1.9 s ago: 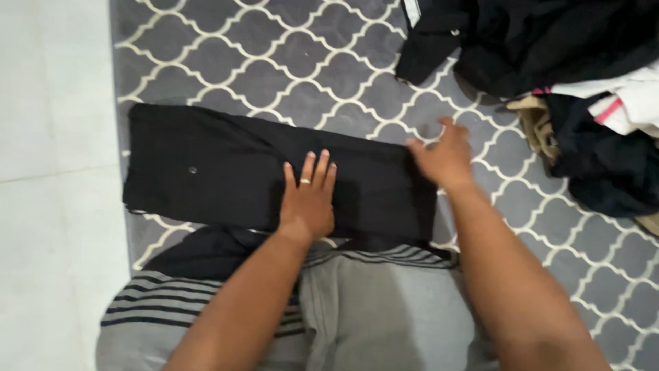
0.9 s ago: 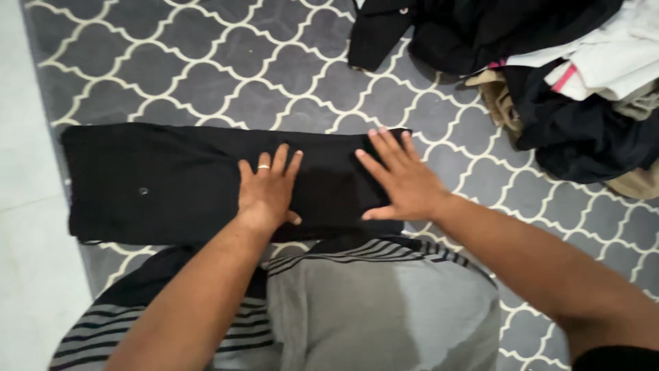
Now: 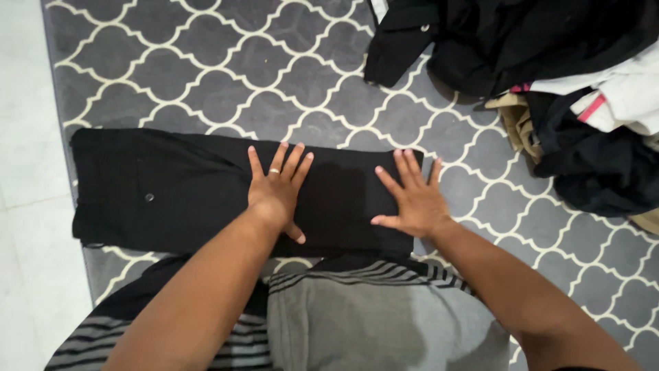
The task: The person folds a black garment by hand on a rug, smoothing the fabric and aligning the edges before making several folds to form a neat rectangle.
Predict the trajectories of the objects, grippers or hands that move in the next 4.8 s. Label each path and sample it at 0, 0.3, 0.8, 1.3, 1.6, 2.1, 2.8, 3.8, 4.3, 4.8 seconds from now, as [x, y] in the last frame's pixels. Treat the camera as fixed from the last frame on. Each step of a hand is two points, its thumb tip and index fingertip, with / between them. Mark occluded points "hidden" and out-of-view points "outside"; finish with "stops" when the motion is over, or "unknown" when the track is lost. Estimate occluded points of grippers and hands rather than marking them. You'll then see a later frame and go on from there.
black trousers: [245, 196] [245, 196] [245, 196] [251, 200] [256, 202] [300, 199] [334, 244] [291, 193] [293, 196] [287, 194]
left hand: [297, 247]/[307, 155] [299, 249]/[308, 156] [309, 259]/[313, 173] [369, 257]/[371, 223] [413, 235]/[410, 233] [453, 234]/[452, 233] [439, 251]/[423, 248] [240, 226]/[237, 225] [232, 234]/[222, 217] [256, 156]/[247, 133]
right hand: [371, 223]/[379, 168] [401, 206]/[427, 154] [401, 185]/[406, 187] [407, 157]/[403, 162] [408, 152]/[406, 159] [452, 135]/[456, 146] [464, 84]/[478, 77] [225, 146]/[226, 130] [299, 170]/[309, 137] [324, 160]/[332, 144]

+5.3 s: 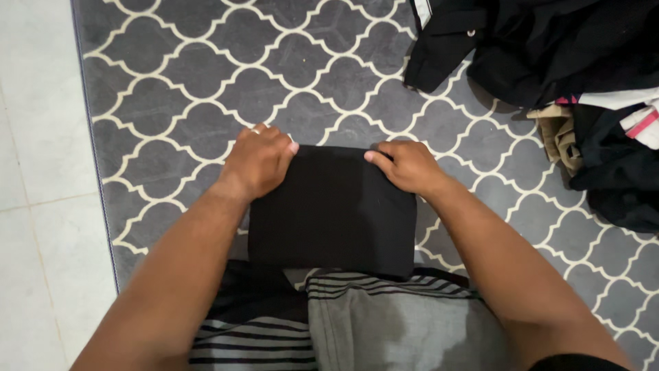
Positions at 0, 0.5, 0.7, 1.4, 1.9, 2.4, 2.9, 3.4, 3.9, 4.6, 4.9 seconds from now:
left hand: [293, 145]/[286, 150] [333, 232]/[336, 177] [320, 249]/[326, 177] [298, 254]/[320, 173] [281, 260]/[319, 165] [283, 260]/[318, 163] [280, 261]/[315, 165] [281, 260]/[313, 164] [283, 260]/[314, 165] [280, 255]/[314, 164] [351, 223]/[355, 179]
right hand: [366, 157]/[378, 158] [356, 175]/[358, 151] [361, 184]/[358, 155] [392, 191]/[388, 169] [380, 199]/[380, 195] [467, 177]/[474, 172] [376, 200]/[377, 193] [390, 202]/[386, 190] [374, 196]/[377, 192] [384, 205]/[380, 191] [371, 203]/[370, 193]

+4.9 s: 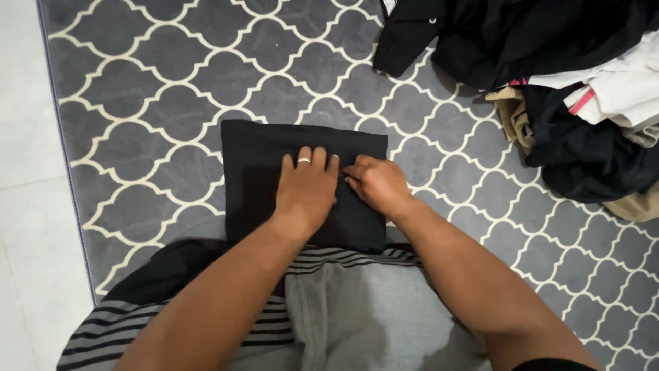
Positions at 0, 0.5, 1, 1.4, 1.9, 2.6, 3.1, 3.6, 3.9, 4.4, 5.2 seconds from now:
black trousers: [305, 185] [305, 185] [305, 185] [305, 185] [305, 185] [305, 185] [305, 185] [305, 185] [315, 175] [324, 170] [152, 28]
left hand: [328, 200]/[332, 158] [326, 219]/[341, 146] [328, 220]/[341, 147] [331, 219]/[342, 148] [336, 221]/[346, 151] [280, 146]/[272, 115] [288, 220]/[289, 141] [236, 268]/[264, 170] [272, 180]/[236, 166] [261, 148]/[250, 160] [206, 41]/[189, 38]
right hand: [348, 181]/[346, 172] [346, 178]/[351, 177] [429, 172]/[423, 176] [454, 177]/[441, 167] [458, 149]/[464, 154] [341, 149]/[352, 121] [304, 208]/[316, 143] [357, 259]/[329, 186] [351, 216]/[358, 160] [369, 180]/[376, 153] [371, 174]/[377, 151]

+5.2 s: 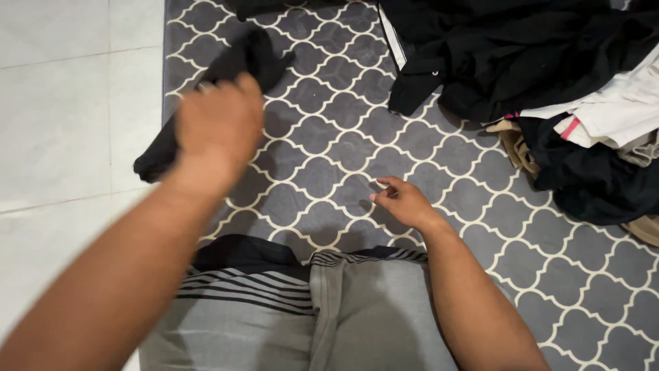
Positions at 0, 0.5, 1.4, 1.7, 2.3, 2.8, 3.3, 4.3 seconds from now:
black trousers: [216, 98] [264, 173] [278, 186] [282, 183] [158, 175] outside [78, 245] [67, 259]
left hand: [247, 103]/[237, 103] [319, 206]/[317, 207] [333, 231]/[328, 215] [329, 229]/[326, 214] [92, 149]/[113, 118] outside [106, 293]/[127, 293] [102, 307]/[71, 303]
right hand: [372, 199]/[378, 181] [351, 183]/[347, 192] [350, 178]/[351, 176] [362, 169]/[364, 163] [293, 176]/[261, 203] [128, 132]/[122, 95] [188, 160]/[193, 140] [347, 182]/[350, 168]

